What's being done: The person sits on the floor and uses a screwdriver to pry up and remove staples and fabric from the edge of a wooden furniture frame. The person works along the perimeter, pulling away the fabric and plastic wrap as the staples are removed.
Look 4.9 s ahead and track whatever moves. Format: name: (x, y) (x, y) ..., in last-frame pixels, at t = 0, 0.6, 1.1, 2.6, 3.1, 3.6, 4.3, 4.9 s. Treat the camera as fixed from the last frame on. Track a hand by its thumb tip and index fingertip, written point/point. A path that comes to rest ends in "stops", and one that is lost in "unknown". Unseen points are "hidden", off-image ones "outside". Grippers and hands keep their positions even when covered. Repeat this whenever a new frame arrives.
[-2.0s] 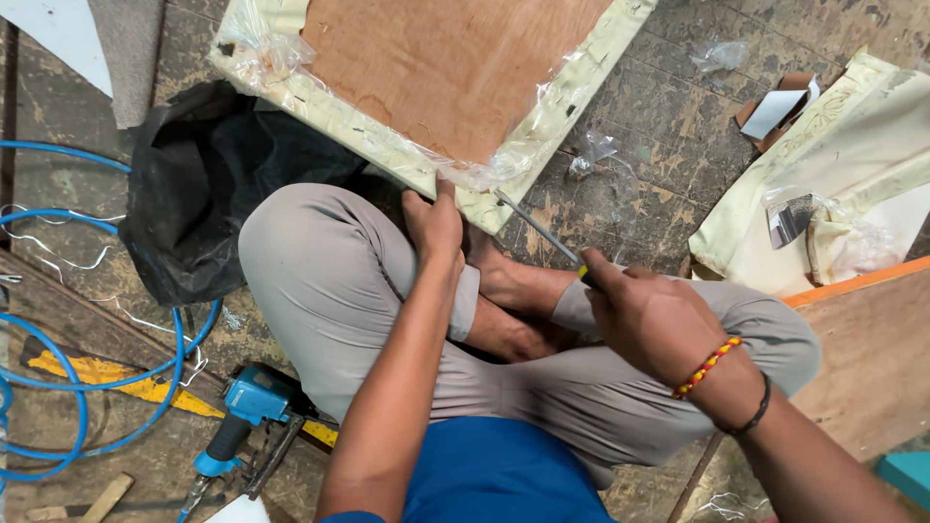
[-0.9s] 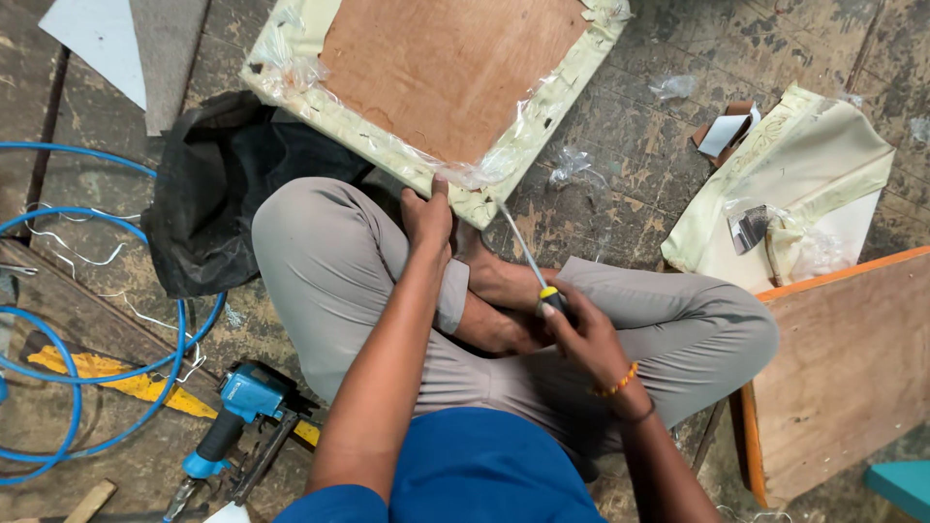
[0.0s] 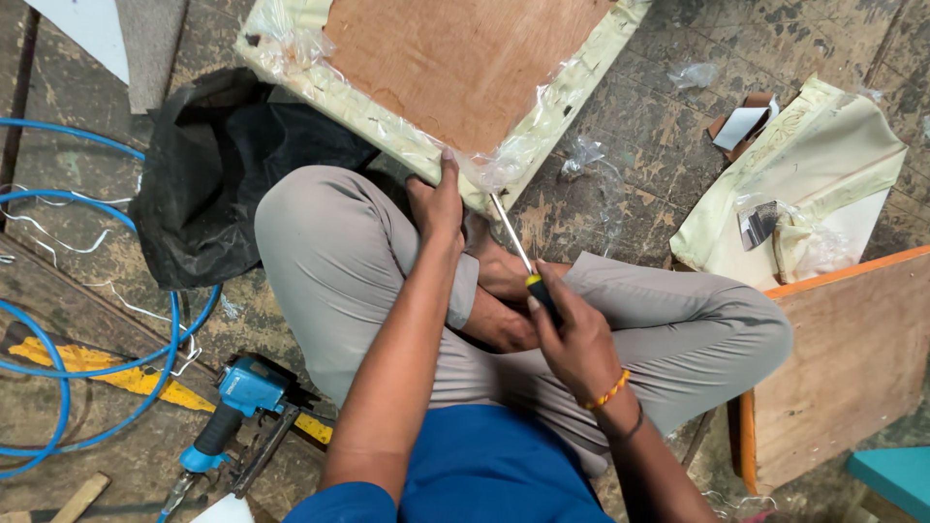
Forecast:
yellow and black screwdriver: (527, 266) (524, 272) (504, 271) (513, 267) (528, 254) (519, 260) (573, 314) (556, 166)
square wooden panel with cream fabric edging: (448, 61) (440, 77) (443, 92) (472, 141) (486, 154) (448, 48) (465, 4) (470, 7)
clear plastic wrap strip: (480, 166) (480, 166) (480, 166) (480, 166) (480, 166) (480, 166) (520, 148) (512, 154)
left hand: (448, 151)/(440, 159) (457, 153)/(443, 160) (459, 151)/(443, 150) (468, 151)/(461, 157) (470, 144)/(468, 162) (471, 141)/(476, 157) (508, 193)/(516, 167) (506, 149)/(507, 139)
right hand: (533, 302)/(541, 263) (529, 310)/(534, 272) (500, 304)/(512, 274) (509, 301)/(521, 270) (526, 284)/(532, 254) (527, 279)/(518, 259) (548, 327)/(555, 315) (517, 168)/(540, 167)

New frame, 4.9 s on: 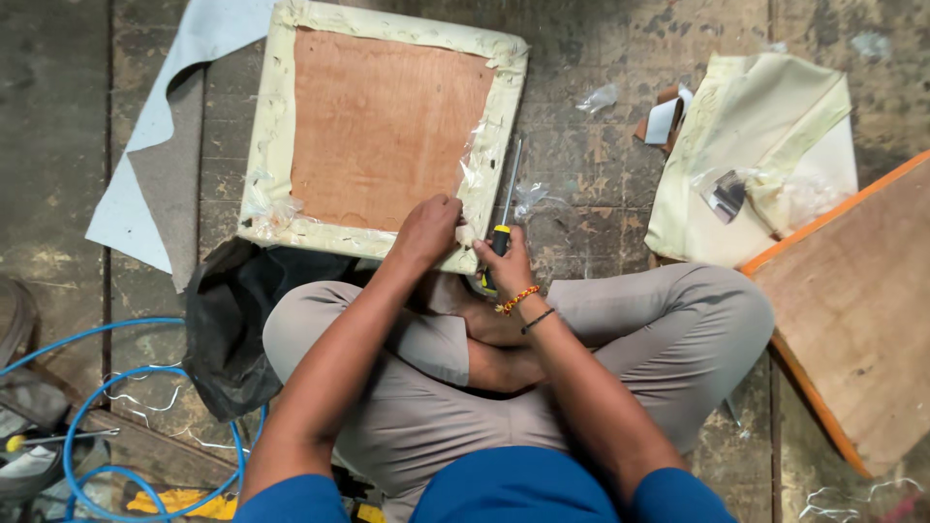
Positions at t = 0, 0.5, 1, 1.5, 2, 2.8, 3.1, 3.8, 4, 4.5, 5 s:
yellow and black screwdriver: (503, 221) (506, 224) (503, 226) (501, 223) (499, 223) (487, 216) (497, 218) (501, 223) (501, 223) (503, 223) (571, 187)
square wooden panel with cream fabric edging: (387, 134) (389, 132) (387, 135) (385, 136) (387, 133) (384, 125) (392, 128) (399, 140) (403, 133) (407, 136) (412, 126)
clear plastic wrap strip: (459, 225) (464, 233) (403, 155) (325, 150) (384, 168) (400, 165) (371, 128) (171, 229) (197, 238) (277, 209) (332, 232)
left hand: (459, 222)/(456, 214) (458, 239)/(455, 226) (378, 168)/(380, 167) (253, 98)/(260, 101) (477, 125)/(445, 115) (466, 128)/(457, 131) (361, 117)/(343, 129) (117, 198)/(127, 226) (136, 205)/(148, 231) (282, 232)/(270, 210) (308, 254)/(316, 244)
right hand: (469, 234)/(492, 226) (473, 243)/(496, 236) (470, 243)/(493, 236) (468, 241)/(490, 234) (466, 239)/(486, 235) (462, 223)/(494, 212) (463, 225)/(487, 225) (472, 240)/(490, 235) (473, 242)/(492, 238) (475, 240)/(492, 237) (535, 202)/(560, 200)

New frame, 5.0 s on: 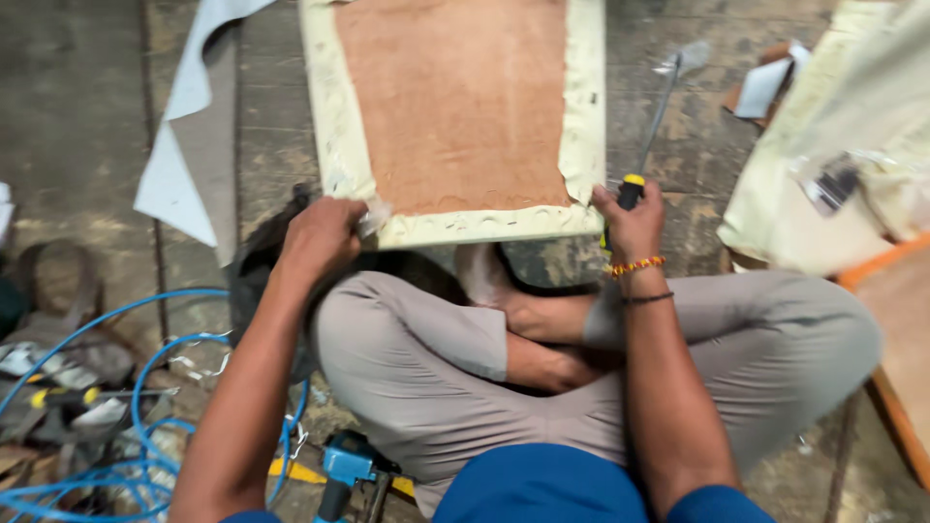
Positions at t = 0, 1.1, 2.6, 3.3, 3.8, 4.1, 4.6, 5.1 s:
yellow and black screwdriver: (638, 167) (601, 311) (593, 315) (580, 295) (601, 317) (598, 315) (603, 298) (623, 315)
square wooden panel with cream fabric edging: (458, 94) (459, 134) (457, 124) (445, 112) (446, 120) (445, 119) (447, 125) (449, 134)
clear plastic wrap strip: (371, 215) (285, 178) stops
left hand: (346, 235)/(355, 224) (526, 230)/(531, 224) (547, 240)/(537, 225) (519, 230)/(525, 224) (542, 221)/(547, 204) (533, 228)/(532, 218) (554, 241)/(546, 220) (556, 243)/(552, 226)
right hand: (593, 184)/(622, 182) (614, 348)/(607, 317) (600, 349)/(595, 317) (596, 338)/(589, 298) (606, 349)/(609, 315) (605, 349)/(607, 316) (612, 331)/(611, 296) (635, 349)/(633, 315)

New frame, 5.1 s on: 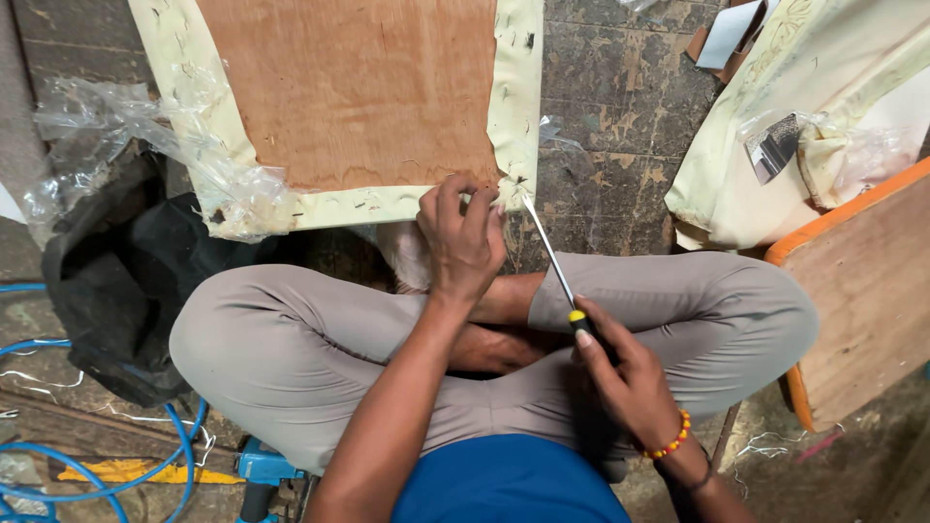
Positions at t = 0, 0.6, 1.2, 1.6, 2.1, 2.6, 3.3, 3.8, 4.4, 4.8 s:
yellow and black screwdriver: (570, 299) (563, 293) (544, 299) (533, 288) (553, 277) (526, 274) (547, 284) (543, 289) (528, 280) (532, 274)
square wooden panel with cream fabric edging: (356, 70) (356, 75) (352, 91) (352, 98) (353, 86) (351, 85) (345, 83) (340, 82) (335, 71) (334, 65)
left hand: (496, 215)/(493, 196) (448, 183)/(460, 176) (456, 181)/(463, 169) (463, 173)/(465, 164) (454, 168)/(467, 160) (454, 171)/(469, 163) (446, 176)/(463, 168) (439, 175)/(462, 168) (434, 170)/(459, 158) (436, 169)/(460, 159)
right hand: (581, 338)/(579, 298) (574, 329)/(572, 289) (544, 340)/(550, 305) (528, 322)/(535, 282) (572, 308)/(550, 280) (530, 302)/(533, 274) (545, 317)/(557, 281) (542, 321)/(553, 287) (540, 307)/(518, 309) (544, 299)/(518, 302)

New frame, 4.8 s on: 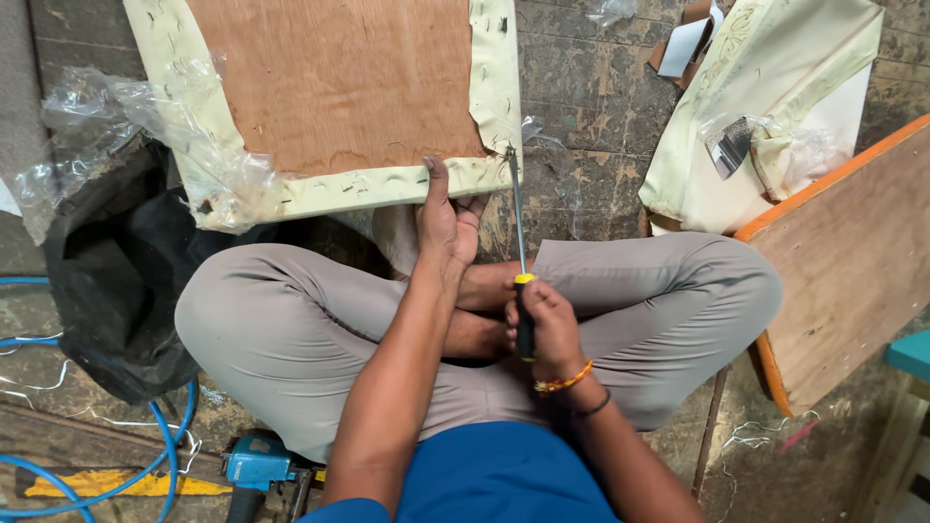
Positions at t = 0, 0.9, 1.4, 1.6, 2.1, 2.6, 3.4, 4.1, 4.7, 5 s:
yellow and black screwdriver: (522, 261) (584, 251) (574, 244) (548, 266) (580, 275) (580, 266) (541, 281) (585, 230) (591, 219) (588, 212)
right hand: (534, 284)/(509, 290) (588, 277)/(602, 245) (582, 264)/(580, 265) (571, 282)/(545, 305) (586, 302)/(598, 274) (589, 291)/(600, 261) (556, 300)/(529, 319) (589, 253)/(606, 226) (595, 243)/(609, 212) (595, 236)/(605, 204)

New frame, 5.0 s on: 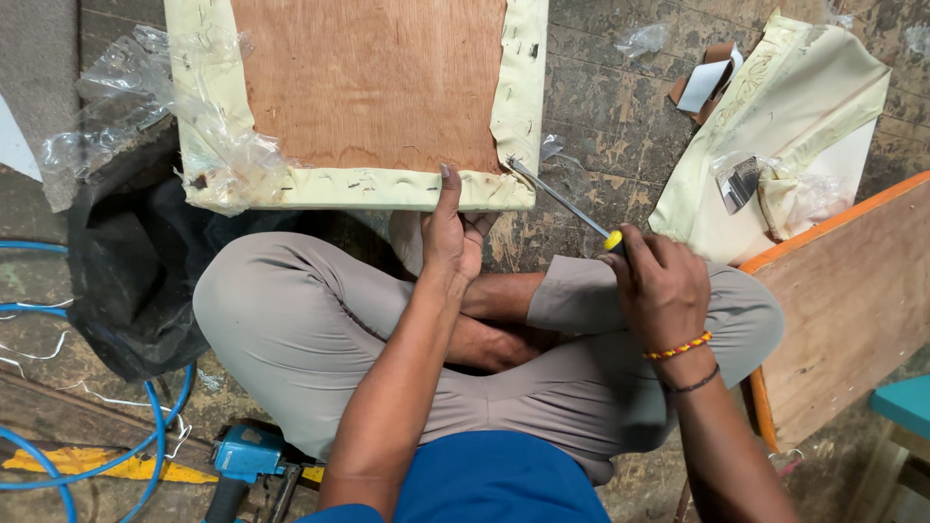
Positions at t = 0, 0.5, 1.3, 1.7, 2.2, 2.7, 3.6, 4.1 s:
yellow and black screwdriver: (604, 234) (558, 263) (565, 281) (566, 265) (564, 267) (545, 267) (570, 259) (568, 257)
right hand: (609, 257)/(622, 227) (584, 272)/(556, 290) (571, 309)/(566, 303) (567, 289)/(587, 268) (566, 289)/(583, 267) (567, 279)/(540, 292) (574, 280)/(588, 260) (570, 277)/(585, 254)

